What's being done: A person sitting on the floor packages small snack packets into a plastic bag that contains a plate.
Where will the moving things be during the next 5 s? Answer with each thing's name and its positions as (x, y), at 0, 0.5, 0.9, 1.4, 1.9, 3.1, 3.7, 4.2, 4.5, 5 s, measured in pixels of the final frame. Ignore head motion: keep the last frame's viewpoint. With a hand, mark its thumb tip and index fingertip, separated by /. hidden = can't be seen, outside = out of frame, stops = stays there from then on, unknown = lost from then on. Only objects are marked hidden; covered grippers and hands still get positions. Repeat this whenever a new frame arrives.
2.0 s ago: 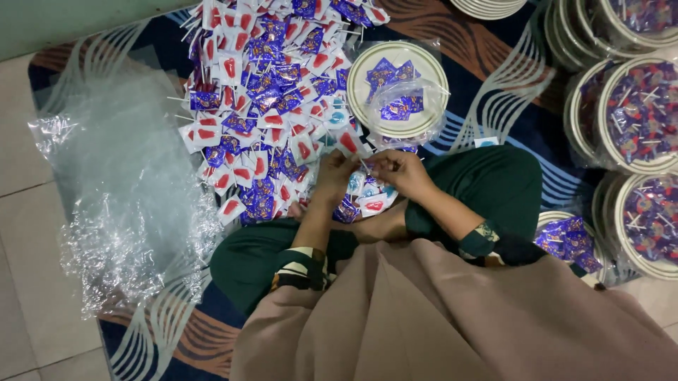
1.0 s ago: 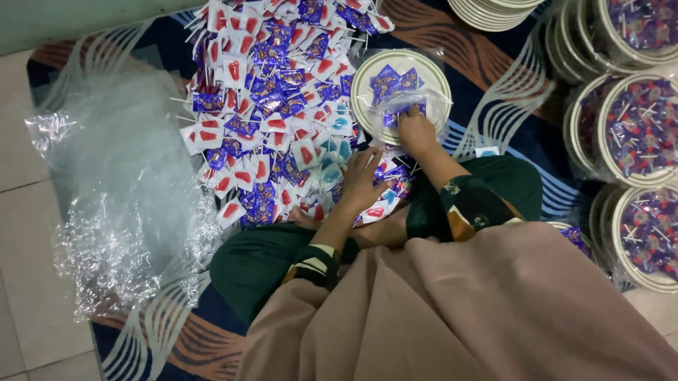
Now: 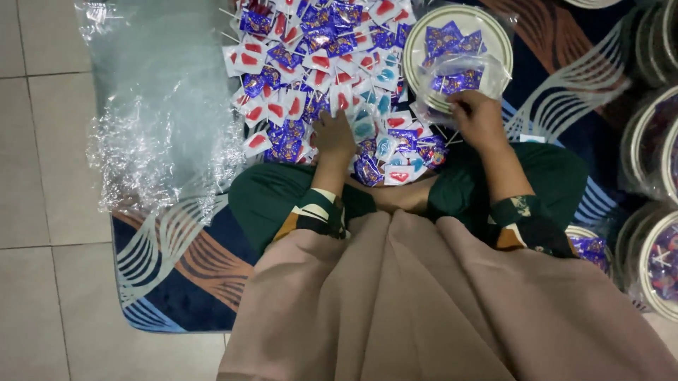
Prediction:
purple and white lollipop packet: hidden hidden (350, 102) (384, 108) (497, 107) hidden hidden hidden hidden hidden
purple and white lollipop packet: hidden (330, 74) (323, 73) (372, 82) (362, 86) (379, 77) (383, 85) (378, 88) (382, 87) (385, 82)
purple and white lollipop packet: hidden hidden hidden hidden (351, 108) (371, 102) (412, 130) (458, 74) (460, 68) hidden
purple and white lollipop packet: hidden hidden hidden (364, 141) (360, 129) (374, 129) stops
left hand: (349, 135)/(340, 117) (337, 120)/(340, 92) (346, 112)/(292, 51) (380, 120)/(339, 66) (363, 109)/(338, 76) (383, 104)/(359, 73) (382, 111)/(370, 78) (379, 108)/(363, 78) (383, 107)/(368, 77) (386, 111)/(377, 78)
right hand: (451, 105)/(448, 98) (426, 122)/(420, 113) (422, 118)/(417, 111) (392, 121)/(396, 99) (512, 111)/(515, 99) (407, 108)/(406, 98) (445, 149)/(449, 143) (468, 90)/(467, 85) (445, 93)/(451, 79) (449, 96)/(446, 85)

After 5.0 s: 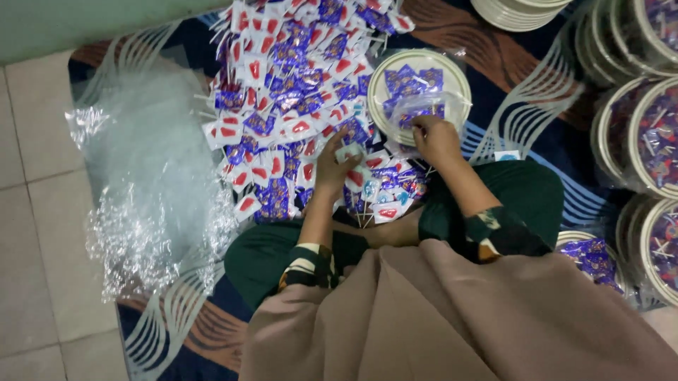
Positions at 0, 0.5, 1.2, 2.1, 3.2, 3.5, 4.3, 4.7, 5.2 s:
purple and white lollipop packet: (353, 131) (378, 142) (422, 105) hidden hidden hidden hidden hidden hidden
purple and white lollipop packet: hidden hidden hidden (361, 160) (425, 141) (435, 112) (422, 111) hidden hidden
purple and white lollipop packet: hidden hidden hidden hidden (339, 152) (339, 153) (347, 151) (363, 155) (417, 122)
purple and white lollipop packet: (355, 178) (365, 197) (364, 194) (364, 185) (354, 172) (353, 175) (360, 173) (371, 182) (360, 176)
left hand: (359, 156)/(345, 128) (379, 177)/(377, 151) (377, 178)/(370, 144) (363, 157)/(352, 127) (340, 151)/(295, 129) (340, 154)/(297, 130) (347, 156)/(305, 129) (361, 163)/(323, 122) (342, 166)/(319, 125)
right hand: (417, 129)/(412, 121) (397, 161)/(397, 156) (432, 113)/(428, 111) (406, 144)/(399, 138) (448, 160)/(447, 155) (447, 136)/(443, 132) (416, 137)/(419, 131) (382, 161)/(380, 153) (419, 151)/(421, 144)

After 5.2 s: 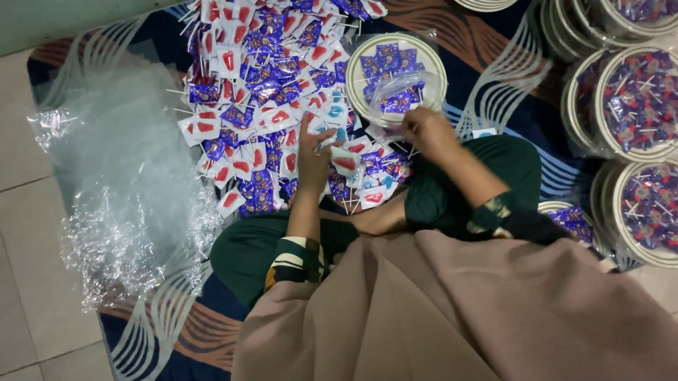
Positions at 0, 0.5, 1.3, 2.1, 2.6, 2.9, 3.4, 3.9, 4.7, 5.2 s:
purple and white lollipop packet: (396, 106) (403, 92) hidden hidden hidden hidden hidden hidden hidden hidden
purple and white lollipop packet: (344, 162) (348, 161) (381, 142) (408, 97) (409, 92) hidden hidden hidden hidden hidden
purple and white lollipop packet: hidden hidden hidden hidden hidden hidden hidden hidden (337, 143) (374, 140)
purple and white lollipop packet: hidden hidden hidden hidden hidden hidden hidden hidden (301, 140) (316, 140)
left hand: (326, 153)/(300, 113) (330, 152)/(307, 115) (347, 146)/(328, 119) (343, 146)/(334, 126) (317, 144)/(308, 124) (335, 160)/(341, 155) (307, 161)/(292, 146) (294, 150)/(296, 151) (330, 142)/(322, 129) (343, 149)/(332, 129)
right hand: (400, 134)/(402, 127) (408, 106)/(407, 108) (397, 143)/(395, 138) (413, 110)/(412, 108) (413, 107)/(410, 89) (412, 114)/(404, 111) (386, 156)/(379, 152) (386, 152)/(379, 149) (358, 170)/(355, 162) (399, 161)/(398, 158)

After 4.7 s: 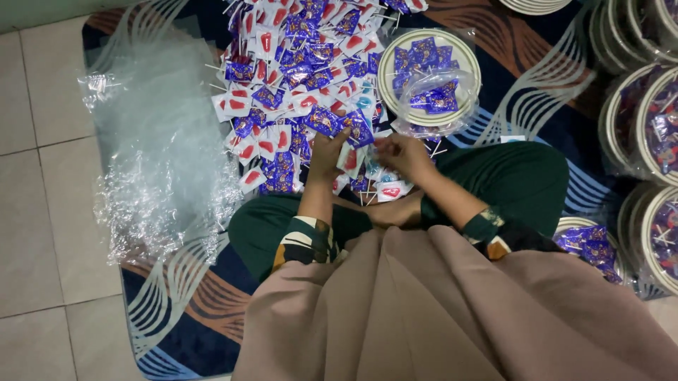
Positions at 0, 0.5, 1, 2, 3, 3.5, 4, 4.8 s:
purple and white lollipop packet: (358, 129) (396, 131) (432, 92) (415, 82) hidden hidden hidden hidden
purple and white lollipop packet: (323, 122) (338, 125) (387, 135) (381, 131) (368, 128) (439, 99) (442, 81) hidden
left hand: (351, 127)/(346, 114) (364, 136)/(356, 116) (397, 153)/(397, 126) (394, 146)/(395, 127) (391, 143)/(388, 124) (391, 155)/(390, 126) (390, 158)/(391, 129) (378, 141)/(373, 123)
right hand: (376, 160)/(374, 150) (418, 155)/(417, 152) (439, 110)/(439, 109) (415, 95)/(413, 95) (393, 154)/(392, 147) (454, 131)/(449, 128) (441, 103)/(443, 100) (386, 165)/(377, 151)

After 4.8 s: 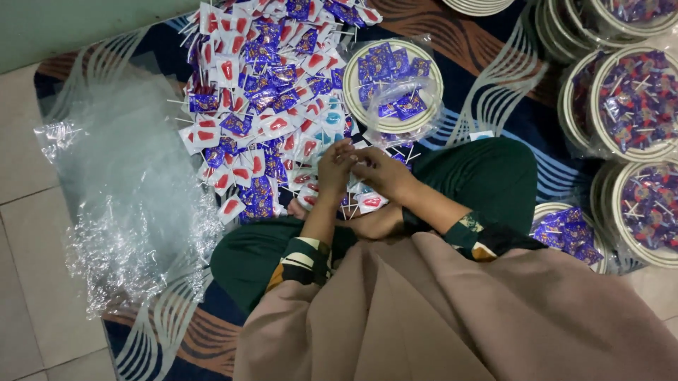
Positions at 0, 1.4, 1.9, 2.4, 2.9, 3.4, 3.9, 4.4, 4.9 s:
white packet with red lollipop: hidden hidden hidden hidden hidden (284, 133) (282, 125) (295, 124) (305, 127)
purple and white lollipop packet: hidden hidden hidden hidden hidden hidden (315, 176) (406, 128) (408, 109)
left hand: (355, 157)/(348, 140) (345, 155)/(343, 141) (295, 158)/(290, 145) (297, 164)/(287, 159) (306, 173)/(305, 167) (292, 165)/(288, 160) (294, 158)/(290, 156) (306, 155)/(298, 151) (312, 158)/(307, 155)
right hand: (365, 179)/(355, 167) (393, 137)/(386, 121) (393, 125)/(385, 114) (402, 118)/(392, 113) (388, 134)/(378, 131) (320, 207)/(309, 183) (324, 182)/(318, 170) (405, 135)/(416, 115) (404, 126)/(407, 112)

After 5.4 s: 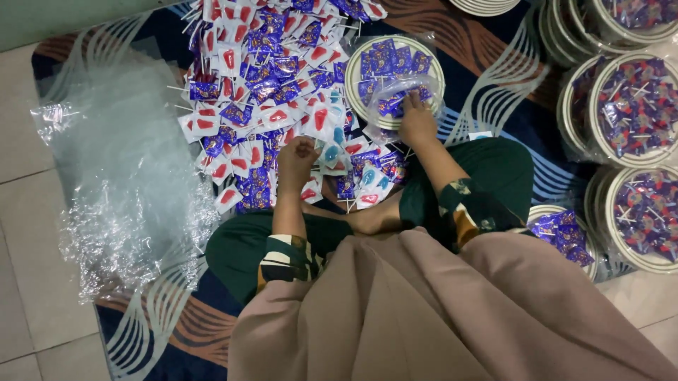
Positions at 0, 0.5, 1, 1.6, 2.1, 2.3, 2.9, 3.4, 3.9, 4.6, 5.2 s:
white packet with red lollipop: (320, 120) (368, 131) (401, 102) (401, 101) hidden hidden hidden hidden hidden hidden hidden
purple and white lollipop packet: hidden hidden hidden hidden hidden hidden (327, 155) (337, 152) (407, 118) (393, 108) hidden
purple and white lollipop packet: hidden hidden hidden hidden hidden hidden (288, 141) (298, 132) (298, 128) (317, 133) (379, 116)
left hand: (321, 151)/(315, 146) (371, 164)/(362, 156) (344, 157)/(338, 148) (288, 150)/(284, 142) (289, 156)/(291, 160) (289, 163)/(287, 160) (298, 157)/(294, 154) (314, 143)/(292, 132) (314, 141)/(289, 126) (330, 149)/(311, 127) (374, 131)/(360, 107)
right hand: (408, 125)/(406, 98) (366, 149)/(373, 148) (417, 106)/(414, 103) (406, 123)/(396, 97) (404, 111)/(397, 102) (406, 109)/(398, 101) (361, 154)/(351, 148) (323, 166)/(323, 150) (399, 122)/(409, 116) (398, 121)/(392, 106) (395, 147)/(396, 140)

